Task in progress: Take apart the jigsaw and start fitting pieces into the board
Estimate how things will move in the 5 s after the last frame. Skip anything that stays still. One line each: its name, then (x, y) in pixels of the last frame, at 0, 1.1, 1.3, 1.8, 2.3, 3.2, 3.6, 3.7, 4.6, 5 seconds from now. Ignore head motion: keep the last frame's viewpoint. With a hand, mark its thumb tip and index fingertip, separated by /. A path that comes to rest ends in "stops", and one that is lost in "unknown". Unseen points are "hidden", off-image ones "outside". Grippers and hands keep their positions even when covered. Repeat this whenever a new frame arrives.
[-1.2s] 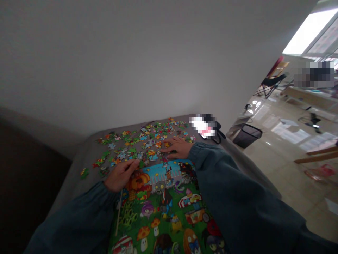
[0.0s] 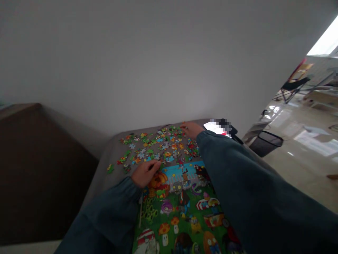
blue and green jigsaw piece: (182, 128) (186, 160) (192, 157) (189, 156) (179, 151) (187, 171) (188, 206) stops
right hand: (183, 130)/(180, 129) (187, 164)/(185, 157) (191, 163)/(190, 156) (188, 159)/(188, 153) (180, 153)/(179, 148) (190, 176)/(190, 167) (193, 219)/(190, 204) (193, 220)/(190, 204) (190, 219)/(187, 202) (190, 219)/(188, 205)

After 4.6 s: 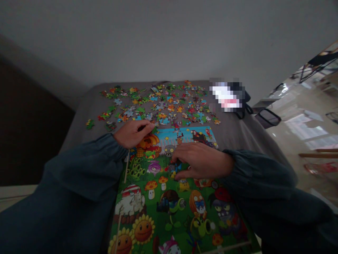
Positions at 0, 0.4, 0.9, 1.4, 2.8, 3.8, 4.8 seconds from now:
green jigsaw piece: (155, 128) (155, 129) (155, 129) (155, 128) (155, 129) (166, 129) (167, 145)
left hand: (156, 127)/(149, 135) (156, 127)/(149, 135) (156, 126)/(150, 134) (156, 127)/(150, 135) (156, 127)/(150, 135) (170, 132)/(163, 142) (172, 149)/(157, 156)
right hand: (175, 180)/(174, 165) (176, 181)/(175, 168) (173, 183)/(167, 174) (174, 181)/(170, 167) (175, 180)/(168, 169) (178, 141)/(166, 129) (173, 153)/(173, 147)

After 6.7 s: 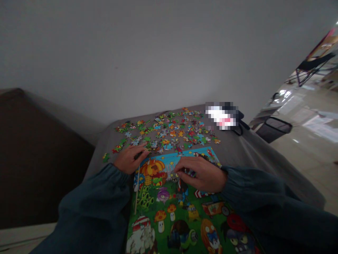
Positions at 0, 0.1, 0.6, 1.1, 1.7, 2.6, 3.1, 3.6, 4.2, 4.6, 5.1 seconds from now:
right hand: (179, 175)/(174, 176) (179, 175)/(174, 176) (179, 174)/(174, 176) (179, 174)/(174, 175) (179, 174)/(174, 176) (208, 130)/(202, 129) (208, 134)/(203, 131) (199, 141)/(194, 133) (199, 143)/(199, 136) (205, 134)/(204, 129) (206, 134)/(202, 130)

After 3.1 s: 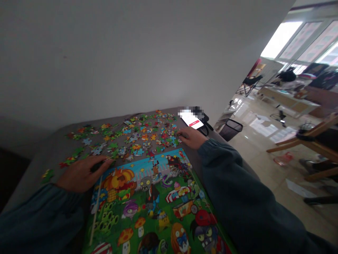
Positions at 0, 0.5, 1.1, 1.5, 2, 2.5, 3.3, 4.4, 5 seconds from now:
green jigsaw piece: (113, 159) (113, 159) (113, 159) (113, 160) (113, 159) (114, 159) (3, 150) (7, 153) (69, 152)
left hand: (111, 162)/(111, 163) (111, 163)/(112, 162) (111, 162)/(111, 163) (111, 163)/(112, 163) (112, 163)/(112, 164) (112, 163)/(113, 163) outside/(32, 144) outside/(19, 148) (71, 149)/(77, 154)
right hand: (180, 137)/(176, 135) (171, 145)/(166, 137) (171, 147)/(172, 140) (178, 137)/(176, 133) (178, 137)/(174, 133) (175, 143)/(168, 139) (169, 150)/(163, 145) stops

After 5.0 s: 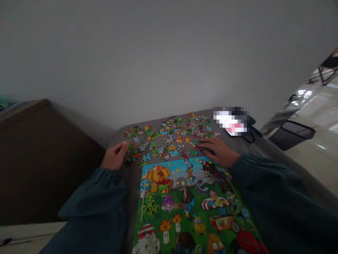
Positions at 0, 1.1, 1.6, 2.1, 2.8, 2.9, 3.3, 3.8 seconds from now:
green jigsaw piece: (128, 145) (115, 114) (120, 122) (124, 127) stops
left hand: (129, 144)/(131, 148) (111, 110)/(119, 111) unknown
right hand: (204, 151)/(197, 147) (204, 147)/(198, 145) (192, 118)/(189, 114) (194, 119)/(195, 113) (196, 121)/(193, 119) (195, 122)/(194, 123) (177, 128)/(176, 120) (178, 127)/(179, 119)

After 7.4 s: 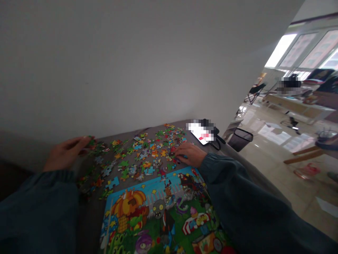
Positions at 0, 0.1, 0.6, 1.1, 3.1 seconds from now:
green jigsaw piece: (92, 141) (99, 138) (133, 143) (96, 143) (100, 144)
left hand: (91, 139)/(92, 140) (101, 138)/(100, 139) (133, 147)/(134, 143) (96, 144)/(95, 141) (99, 142)/(98, 141)
right hand: (177, 156)/(174, 158) (177, 156)/(174, 158) (177, 156)/(173, 157) (177, 153)/(173, 153) (185, 143)/(186, 141)

